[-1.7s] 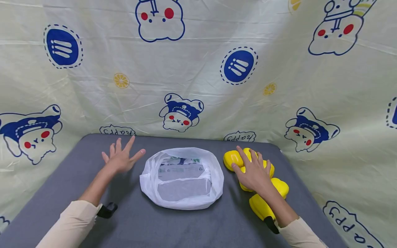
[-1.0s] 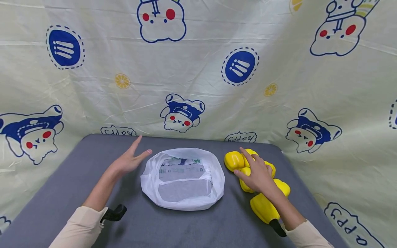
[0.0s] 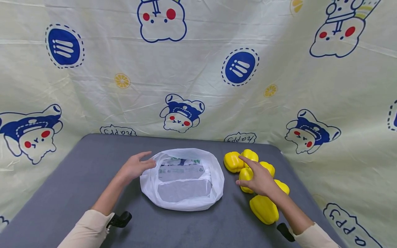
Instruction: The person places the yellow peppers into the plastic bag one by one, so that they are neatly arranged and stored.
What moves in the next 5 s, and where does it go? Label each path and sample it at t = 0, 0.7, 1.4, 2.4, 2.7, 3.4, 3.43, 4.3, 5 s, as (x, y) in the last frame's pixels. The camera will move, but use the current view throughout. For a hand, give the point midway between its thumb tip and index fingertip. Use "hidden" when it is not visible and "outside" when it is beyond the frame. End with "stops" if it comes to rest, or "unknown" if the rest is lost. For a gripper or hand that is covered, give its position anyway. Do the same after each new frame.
yellow bell pepper: (264, 209) (264, 209) (264, 209) (264, 208) (264, 209) (264, 209) (264, 209) (257, 195) (242, 174)
right hand: (244, 168) (255, 180) (264, 199) (270, 207) (271, 207) (271, 208) (271, 207) (263, 195) (247, 173)

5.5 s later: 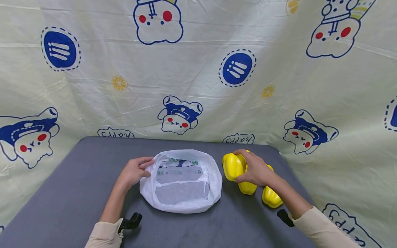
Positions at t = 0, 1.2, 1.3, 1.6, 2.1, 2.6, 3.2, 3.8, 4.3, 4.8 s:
yellow bell pepper: (234, 167) (198, 159) (193, 160) (184, 161) (174, 165) (170, 169) stops
right hand: (241, 165) (204, 158) (200, 158) (191, 159) (181, 163) (177, 167) (175, 167) (175, 167) (175, 166) (184, 161)

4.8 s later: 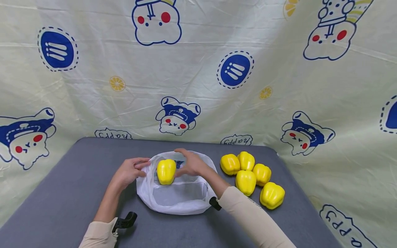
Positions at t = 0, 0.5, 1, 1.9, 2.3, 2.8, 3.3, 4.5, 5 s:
yellow bell pepper: (246, 182) (246, 182) (246, 182) (246, 182) (246, 182) (245, 182) (245, 181) (244, 179) (236, 172)
right hand: (182, 162) (195, 161) (211, 161) (241, 169) (248, 174) (250, 179) (250, 181) (249, 179) (241, 171)

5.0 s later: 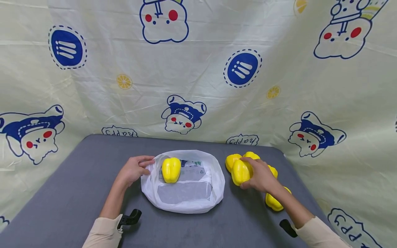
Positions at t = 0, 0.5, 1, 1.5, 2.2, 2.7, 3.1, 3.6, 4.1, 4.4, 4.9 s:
yellow bell pepper: (242, 172) (228, 164) (213, 161) (200, 161) (191, 167) (189, 169) stops
right hand: (246, 171) (233, 163) (219, 159) (206, 160) (196, 166) (194, 168) (193, 168) (191, 169) (191, 169) (192, 168) (205, 162)

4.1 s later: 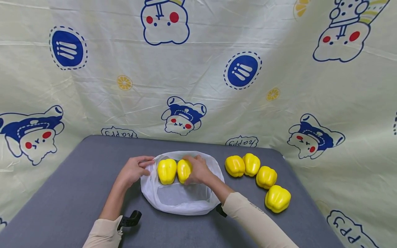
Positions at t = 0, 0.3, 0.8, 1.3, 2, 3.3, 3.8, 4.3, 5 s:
yellow bell pepper: (277, 198) (277, 198) (277, 198) (277, 198) (277, 198) (277, 197) (277, 197) (276, 194) (266, 192)
right hand: (191, 170) (192, 169) (205, 164) (225, 164) (253, 171) (279, 194) (279, 195) (279, 191) (268, 188)

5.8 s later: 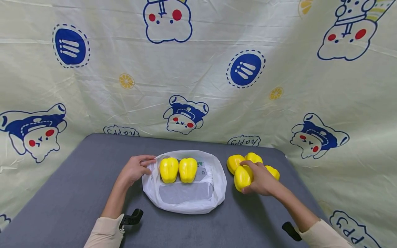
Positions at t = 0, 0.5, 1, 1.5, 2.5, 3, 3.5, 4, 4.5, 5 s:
yellow bell pepper: (244, 178) (237, 171) (229, 166) (216, 164) (207, 168) stops
right hand: (247, 177) (243, 170) (235, 165) (223, 162) (213, 167) stops

